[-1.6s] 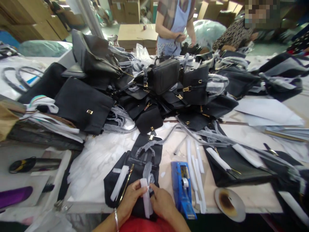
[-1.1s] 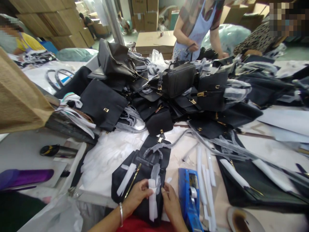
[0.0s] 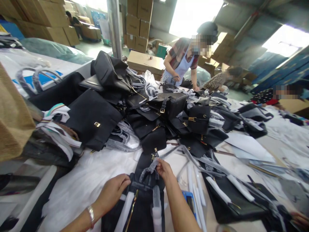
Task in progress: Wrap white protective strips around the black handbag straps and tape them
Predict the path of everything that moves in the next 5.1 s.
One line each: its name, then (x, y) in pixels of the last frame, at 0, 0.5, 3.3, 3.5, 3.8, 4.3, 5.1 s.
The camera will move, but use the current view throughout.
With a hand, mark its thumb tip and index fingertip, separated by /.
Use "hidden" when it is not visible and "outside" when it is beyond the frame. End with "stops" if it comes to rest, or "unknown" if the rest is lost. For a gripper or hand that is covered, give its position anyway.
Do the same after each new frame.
left hand: (129, 180)/(130, 185) (154, 168)/(151, 169) unknown
right hand: (157, 156)/(156, 158) (166, 174)/(166, 170) unknown

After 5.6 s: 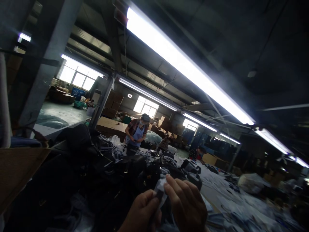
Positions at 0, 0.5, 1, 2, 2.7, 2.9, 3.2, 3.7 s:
left hand: (162, 194)/(160, 205) (154, 192)/(162, 200) (159, 200)/(161, 204) (158, 204)/(161, 219) (162, 202)/(167, 221) (159, 205)/(166, 228) (157, 202)/(162, 221) (153, 215)/(155, 221)
right hand: (170, 194)/(163, 188) (163, 207)/(158, 200) (170, 213)/(163, 203) (164, 207)/(166, 206) (170, 220)/(165, 213) (169, 221)/(161, 215) (163, 223)/(155, 216) (164, 216)/(162, 203)

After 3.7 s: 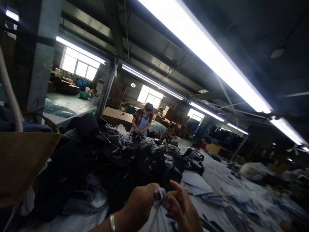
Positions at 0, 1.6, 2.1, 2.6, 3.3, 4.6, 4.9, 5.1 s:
black handbag with wrapped straps: hidden (118, 227) outside outside (135, 231) outside outside outside
left hand: (160, 195)/(162, 200) (159, 217)/(164, 199) (156, 217)/(162, 201) (156, 215)/(160, 199) unknown

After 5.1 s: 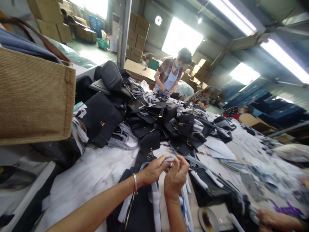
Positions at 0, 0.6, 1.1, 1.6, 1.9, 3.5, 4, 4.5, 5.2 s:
black handbag with wrapped straps: (139, 200) (141, 190) (140, 187) (139, 185) (139, 184) (149, 183) (151, 188) (143, 191) (143, 190)
left hand: (168, 162)/(174, 156) (163, 163)/(168, 161) (157, 161)/(161, 161) (153, 162)/(156, 161) (153, 161)/(157, 159) unknown
right hand: (176, 161)/(177, 157) (167, 162)/(168, 159) (161, 161)/(163, 158) (156, 160)/(158, 158) (156, 158)/(158, 156) (135, 190)/(137, 188) (148, 182)/(147, 185) (142, 184)/(140, 186) (145, 182)/(142, 188)

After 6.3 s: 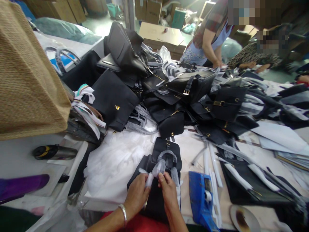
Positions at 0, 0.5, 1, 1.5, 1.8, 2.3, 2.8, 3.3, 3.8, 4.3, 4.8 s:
left hand: (149, 187)/(151, 181) (148, 195)/(147, 187) (148, 195)/(147, 187) (147, 194)/(145, 188) (147, 193)/(145, 187) (146, 192)/(144, 187) (146, 192)/(145, 186) (148, 191)/(149, 180) (150, 192)/(153, 180) (152, 193)/(155, 187) (153, 190)/(154, 190)
right hand: (160, 174)/(158, 177) (156, 177)/(156, 185) (155, 179)/(154, 189) (153, 183)/(152, 191) (153, 183)/(151, 192) (151, 188)/(149, 190) (151, 190)/(148, 190) (152, 195)/(148, 185) (151, 193)/(149, 185) (151, 192)/(151, 190) (152, 190)/(151, 192)

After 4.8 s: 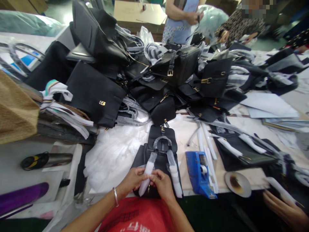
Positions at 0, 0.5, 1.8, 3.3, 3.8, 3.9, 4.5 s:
strip of tan tape: hidden hidden hidden hidden hidden (225, 176) (206, 171)
right hand: (150, 175)/(150, 177) (154, 178)/(153, 181) (159, 178)/(159, 178) (242, 196)/(234, 193) (222, 176)/(219, 175) (226, 176)/(222, 175) (216, 182)/(214, 176)

